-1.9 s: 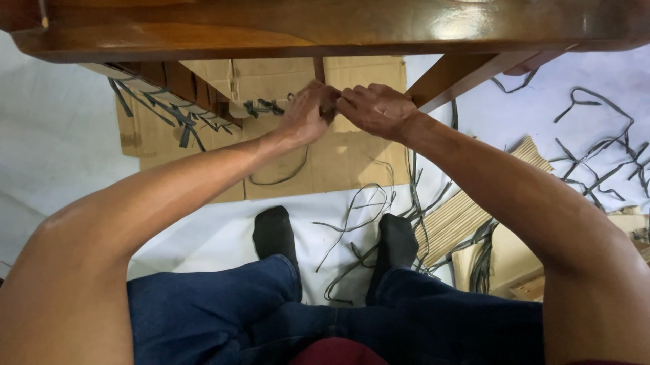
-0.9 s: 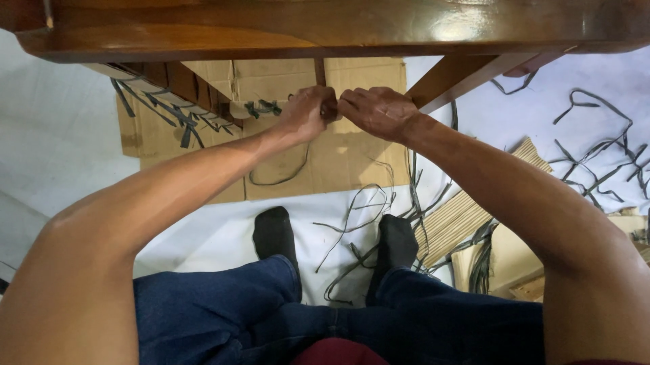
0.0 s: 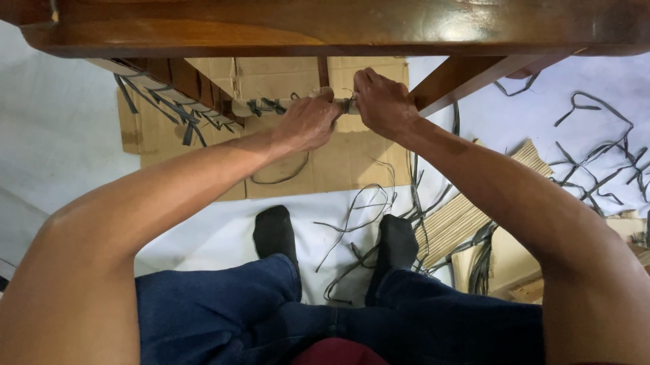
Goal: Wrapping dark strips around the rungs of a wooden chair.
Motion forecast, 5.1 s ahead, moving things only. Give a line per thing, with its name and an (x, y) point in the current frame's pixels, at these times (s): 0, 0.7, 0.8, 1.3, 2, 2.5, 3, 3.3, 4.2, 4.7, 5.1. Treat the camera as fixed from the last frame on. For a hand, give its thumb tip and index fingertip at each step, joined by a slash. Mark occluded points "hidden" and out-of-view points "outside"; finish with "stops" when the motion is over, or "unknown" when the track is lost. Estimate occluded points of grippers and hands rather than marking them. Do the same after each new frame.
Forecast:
short dark strip: (347, 105) (338, 113) (335, 114) (336, 113) (335, 113) (340, 119) (334, 119) (332, 115) (307, 88) stops
long dark strip: (291, 175) (291, 175) (291, 175) (291, 175) (291, 175) (291, 175) (291, 175) (291, 175) (291, 175) (291, 185) (372, 155)
left hand: (328, 115)/(336, 109) (296, 108)/(310, 87) (295, 107)/(311, 83) (296, 107)/(310, 89) (301, 118)/(308, 97) (303, 156)/(312, 142) (339, 206)/(354, 181) (338, 209)/(349, 194) (330, 185)/(330, 175) (315, 155)/(309, 150) (371, 117)/(369, 109)
right hand: (355, 99)/(365, 91) (350, 114)/(351, 99) (350, 113)/(349, 100) (361, 111)/(350, 97) (350, 110)/(345, 95) (351, 117)/(346, 99) (342, 121)/(332, 97) (345, 115)/(340, 97) (374, 135)/(376, 121) (384, 156)/(390, 151) (375, 111)/(364, 130)

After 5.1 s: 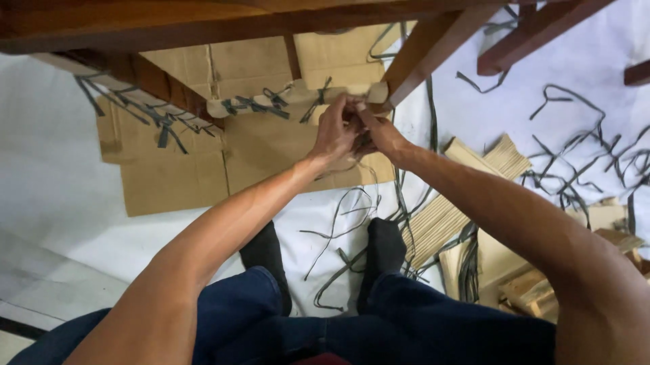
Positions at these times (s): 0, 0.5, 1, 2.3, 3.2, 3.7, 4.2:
long dark strip: (350, 137) (332, 105) (334, 102) (347, 73) (354, 56) stops
left hand: (359, 113)/(356, 105) (339, 67)/(339, 68) (349, 50)/(350, 63) (360, 54)/(348, 58) (353, 65)/(344, 68) stops
right hand: (362, 106)/(353, 127) (361, 133)/(356, 140) (360, 131)/(362, 131) (362, 104)/(374, 106) (353, 80)/(354, 75) (353, 71)/(352, 75) (353, 90)/(353, 89)

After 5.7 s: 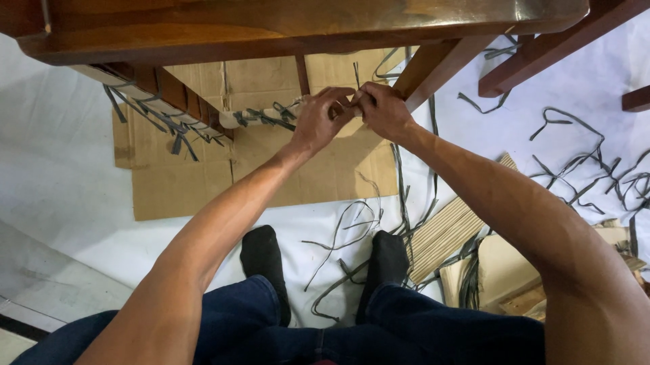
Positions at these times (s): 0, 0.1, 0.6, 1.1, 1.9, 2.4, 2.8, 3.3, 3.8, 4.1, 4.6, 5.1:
long dark strip: (356, 96) (357, 98) (356, 100) (357, 108) stops
left hand: (354, 106)/(352, 96) (354, 107)/(353, 97) (344, 105)/(343, 109) (357, 111)/(354, 97) (347, 104)/(353, 108) (351, 104)/(353, 108) (351, 104)/(352, 109) (352, 105)/(350, 109) (355, 105)/(350, 107) (357, 108)/(348, 108) (354, 116)/(351, 122) (352, 129)/(351, 125)
right hand: (357, 96)/(356, 106) (358, 96)/(357, 106) (355, 97)/(358, 107) (358, 107)/(361, 106) (372, 111)/(364, 100) (369, 110)/(364, 103) (367, 109)/(364, 102) (368, 110)/(363, 102) (365, 110)/(362, 102) (368, 108)/(365, 102) (370, 110)/(367, 102) (372, 110)/(369, 96)

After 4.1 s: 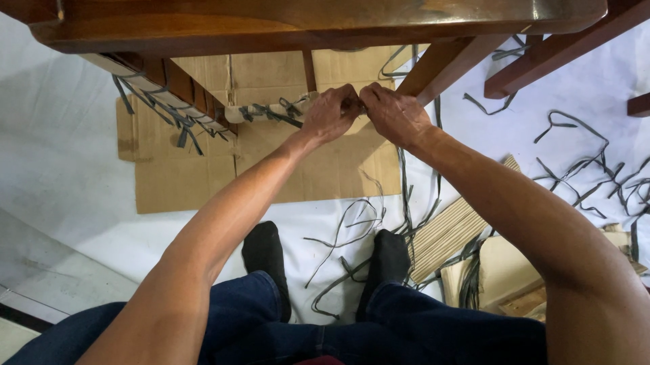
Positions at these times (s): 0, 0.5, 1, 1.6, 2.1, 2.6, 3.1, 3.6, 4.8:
left hand: (362, 105)/(354, 106) (360, 114)/(355, 119) (357, 126)/(356, 122) (360, 133)/(350, 133) (365, 133)/(354, 133) (367, 127)/(366, 126) (354, 94)/(354, 96) (362, 99)/(360, 97) (352, 87)/(350, 86)
right hand: (373, 106)/(371, 100) (375, 108)/(373, 100) (378, 108)/(374, 94) (371, 101)/(376, 89) (372, 126)/(370, 107) (365, 122)/(366, 105) (367, 112)/(366, 106) (367, 115)/(364, 105) (368, 119)/(367, 114)

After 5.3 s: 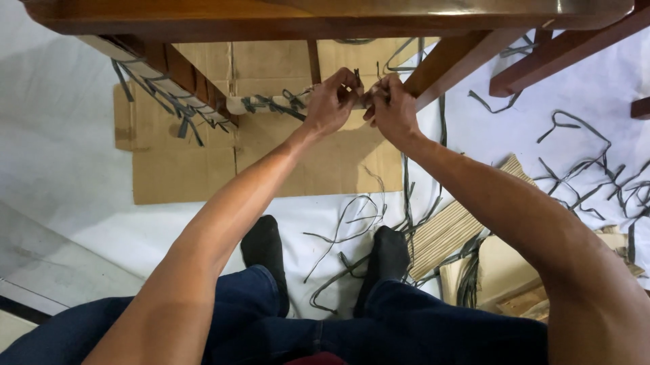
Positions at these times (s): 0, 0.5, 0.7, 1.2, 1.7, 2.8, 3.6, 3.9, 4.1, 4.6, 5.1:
left hand: (357, 89)/(354, 87) (366, 93)/(361, 92) (366, 90)/(361, 88) (364, 86)/(361, 85) (357, 84)/(359, 83) (366, 100)/(370, 87) (363, 99)/(365, 90) stops
right hand: (375, 92)/(376, 90) (367, 90)/(367, 92) (365, 96)/(363, 97) (366, 94)/(364, 102) (367, 91)/(364, 99) (367, 98)/(373, 98) (369, 104)/(374, 90) (366, 104)/(372, 83) (367, 105)/(372, 83) (368, 105)/(371, 84) (370, 104)/(371, 89)

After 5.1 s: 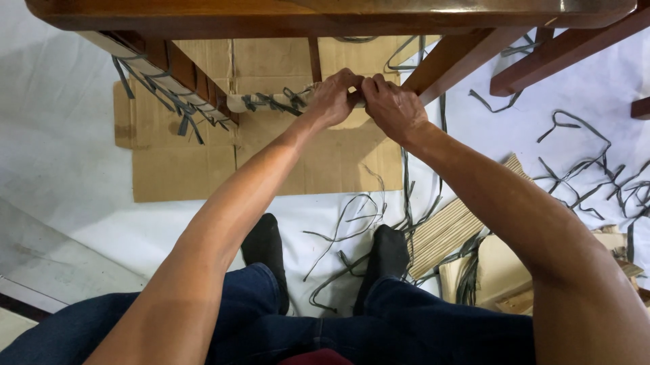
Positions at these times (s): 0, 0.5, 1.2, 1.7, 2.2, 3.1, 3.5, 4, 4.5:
left hand: (364, 97)/(365, 84) (367, 98)/(365, 84) (362, 91)/(359, 86) (362, 85)/(362, 82) (356, 83)/(360, 80) (360, 88)/(360, 82) stops
right hand: (371, 102)/(373, 88) (377, 101)/(373, 88) (372, 114)/(376, 100) (368, 123)/(372, 109) (368, 124)/(369, 112) (368, 135)/(374, 129) (369, 133)/(374, 127) (371, 124)/(376, 117) (366, 109)/(376, 102)

